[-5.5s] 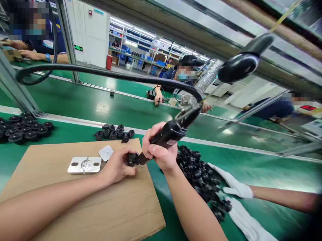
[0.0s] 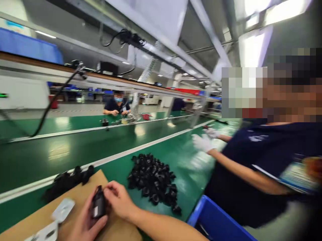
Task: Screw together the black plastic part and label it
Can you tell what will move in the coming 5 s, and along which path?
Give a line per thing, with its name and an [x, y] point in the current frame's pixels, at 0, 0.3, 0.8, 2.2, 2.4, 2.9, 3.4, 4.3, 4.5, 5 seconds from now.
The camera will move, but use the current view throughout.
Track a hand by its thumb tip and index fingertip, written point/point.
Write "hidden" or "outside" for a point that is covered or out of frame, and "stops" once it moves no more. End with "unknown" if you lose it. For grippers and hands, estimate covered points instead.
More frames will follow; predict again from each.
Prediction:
black cylindrical plastic part: [99, 204] [97, 203] [98, 195] [95, 207] [95, 208] [94, 207] [96, 207] [97, 207] [99, 207] [100, 206]
small white label sticker: [96, 212] [96, 211] [98, 199] [96, 213] [97, 214] [96, 213] [97, 213] [98, 213] [100, 214] [101, 214]
left hand: [104, 210]/[97, 188] [102, 210]/[101, 190] [100, 204]/[97, 183] [96, 216]/[99, 196] [96, 219]/[99, 198] [98, 215]/[97, 195] [98, 218]/[100, 197] [98, 219]/[101, 197] [98, 220]/[102, 197] [97, 223]/[103, 197]
right hand: [102, 191]/[102, 193] [101, 191]/[99, 190] [102, 195]/[100, 190] [102, 207]/[95, 209] [102, 207]/[96, 209] [103, 205]/[94, 201] [101, 208]/[97, 205] [103, 204]/[100, 207] [104, 203]/[103, 209] [106, 203]/[106, 209]

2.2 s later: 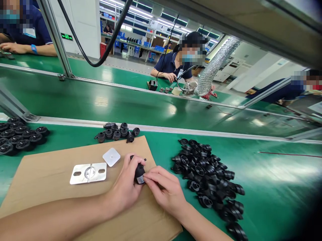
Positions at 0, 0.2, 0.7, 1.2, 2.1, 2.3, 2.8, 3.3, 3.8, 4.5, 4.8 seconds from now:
right hand: [147, 179]/[142, 178] [147, 178]/[142, 178] [147, 176]/[141, 170] [146, 178]/[144, 175] [149, 177]/[146, 179] [150, 176]/[148, 181] [151, 176]/[150, 182] [148, 177]/[143, 169] [145, 176]/[145, 176] stops

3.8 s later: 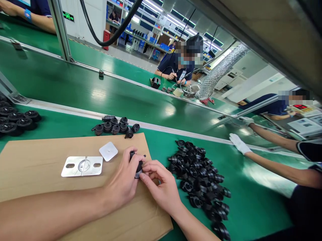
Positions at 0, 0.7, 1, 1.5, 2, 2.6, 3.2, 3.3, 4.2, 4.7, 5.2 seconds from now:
small white label sticker: [138, 175] [138, 175] [138, 175] [138, 174] [138, 173] [139, 175] hidden hidden [139, 173] [142, 177] [143, 179]
right hand: [142, 173]/[141, 173] [143, 173]/[142, 173] [144, 172]/[140, 173] [143, 172]/[141, 166] [144, 172]/[140, 166] [146, 170]/[145, 177] [148, 172]/[146, 179] [146, 172]/[144, 178] [142, 172]/[142, 177] [146, 177]/[148, 184] [148, 181]/[150, 189]

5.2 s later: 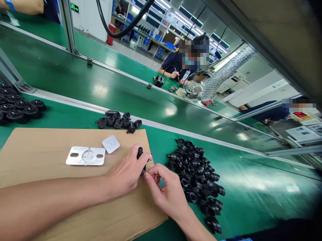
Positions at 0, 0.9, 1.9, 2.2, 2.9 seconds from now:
small white label sticker: [143, 173] [158, 144] [163, 156] [152, 171] [146, 171]
left hand: [133, 172]/[149, 161] [141, 176]/[155, 165] [145, 169]/[149, 152] [147, 171]/[148, 154] [148, 172]/[151, 156]
right hand: [148, 174]/[150, 182] [139, 176]/[155, 148] [169, 160]/[164, 164] [159, 166]/[158, 176] [152, 167]/[151, 176]

